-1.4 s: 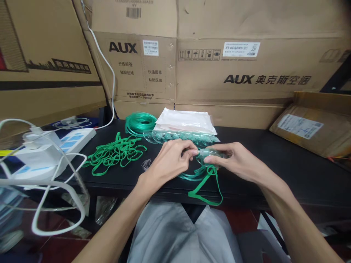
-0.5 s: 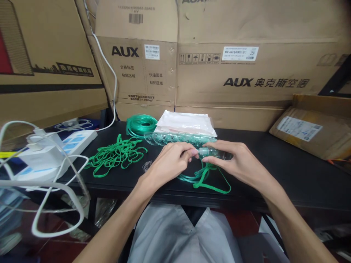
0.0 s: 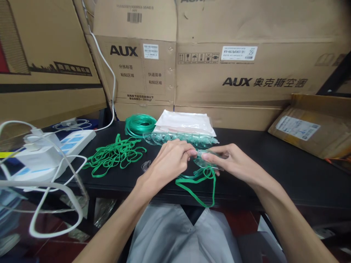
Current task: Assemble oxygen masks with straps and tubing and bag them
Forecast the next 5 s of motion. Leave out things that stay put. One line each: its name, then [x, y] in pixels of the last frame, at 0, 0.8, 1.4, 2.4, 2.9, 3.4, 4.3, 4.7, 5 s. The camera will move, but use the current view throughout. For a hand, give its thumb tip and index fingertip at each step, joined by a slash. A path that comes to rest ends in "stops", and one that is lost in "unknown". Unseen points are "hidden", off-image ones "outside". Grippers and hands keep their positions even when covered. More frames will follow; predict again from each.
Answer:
oxygen mask with green strap and coiled tubing: [205, 161] [205, 160] [201, 155] [210, 182] [212, 193] [221, 194] [231, 181] [228, 182] [226, 182]
left hand: [190, 151]/[194, 158] [195, 151]/[198, 156] [190, 152]/[193, 156] [203, 197]/[204, 201] [175, 203]/[182, 213] [201, 228]/[203, 257] [217, 125]/[208, 119] [213, 122]/[205, 117] [212, 124]/[205, 118]
right hand: [201, 158]/[210, 169] [205, 158]/[213, 167] [197, 158]/[195, 147] unknown

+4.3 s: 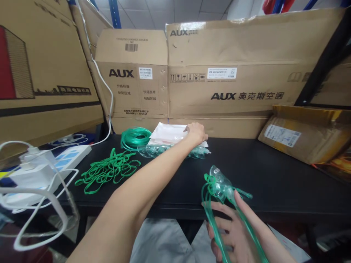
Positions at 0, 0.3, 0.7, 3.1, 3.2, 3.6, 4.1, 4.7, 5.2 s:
oxygen mask with green strap and coiled tubing: [220, 191] [218, 192] [215, 192] hidden hidden [211, 208] [210, 204] [212, 202] [208, 193]
white and clear packaging pouch: [175, 134] [175, 133] [175, 134] [180, 167] [179, 167] [176, 166] [173, 164] [177, 161] [171, 158]
left hand: [208, 136]/[200, 131] [204, 133]/[197, 129] [204, 135]/[197, 129] [199, 181]/[199, 195] [199, 181]/[197, 196] [195, 176]/[199, 185] [201, 181]/[203, 193] [205, 182]/[214, 180] [209, 186]/[218, 191]

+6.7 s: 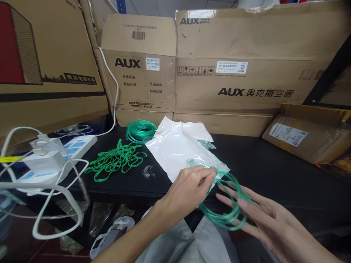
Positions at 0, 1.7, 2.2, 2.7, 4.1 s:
oxygen mask with green strap and coiled tubing: [217, 187] hidden hidden [238, 151] [214, 140]
white and clear packaging pouch: [183, 154] hidden hidden [247, 156] [216, 142]

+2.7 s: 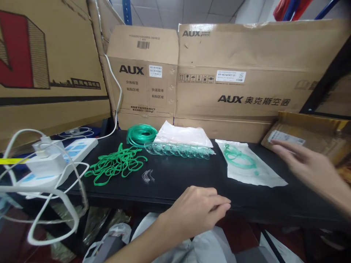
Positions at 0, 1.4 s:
oxygen mask with green strap and coiled tubing: [238, 158] [214, 147]
white and clear packaging pouch: [247, 163] [216, 148]
left hand: [227, 207]/[233, 205] [225, 208]/[220, 218]

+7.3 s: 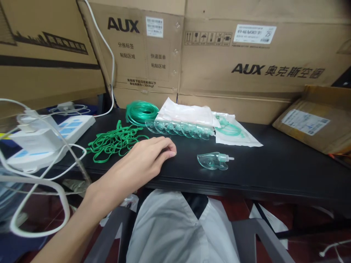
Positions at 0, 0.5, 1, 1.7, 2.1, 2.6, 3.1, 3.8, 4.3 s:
clear green oxygen mask without strap: [213, 161] [207, 159] [204, 146] [204, 144] [209, 137] [211, 128] [213, 132] [214, 134] [214, 136]
small metal nose clip: hidden hidden hidden hidden hidden [198, 122] [205, 121] [208, 129] [208, 131]
left hand: [174, 151]/[175, 156] [190, 147]/[193, 153] [189, 141]/[193, 147] [196, 145]/[196, 140] [201, 141]/[203, 133] [200, 122]/[194, 130] [207, 126]/[204, 134] [209, 134]/[212, 130] [208, 135]/[210, 137]

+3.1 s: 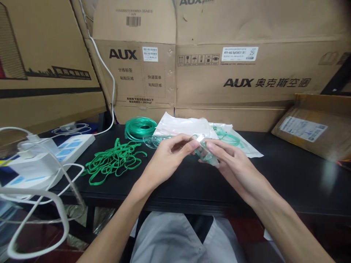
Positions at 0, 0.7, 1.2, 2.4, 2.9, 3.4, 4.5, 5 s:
clear green oxygen mask without strap: [206, 151] [208, 153] [208, 156] [207, 157] [203, 157] [202, 155] [204, 163] [205, 163]
small metal nose clip: [200, 138] [203, 146] [203, 148] [205, 150] [206, 154] [209, 148] [205, 163] [206, 162]
left hand: [201, 144]/[200, 151] [204, 151]/[207, 147] [203, 153]/[205, 154] [203, 156]/[203, 155] [200, 159]/[201, 161] [208, 156]/[202, 156] [205, 164]/[203, 167] [206, 163]/[203, 166]
right hand: [208, 144]/[201, 143] [208, 147]/[208, 146] [207, 152]/[207, 147] [208, 157]/[206, 152] [204, 159]/[205, 157] [211, 149]/[211, 150] [206, 169]/[208, 171] [207, 165]/[207, 168]

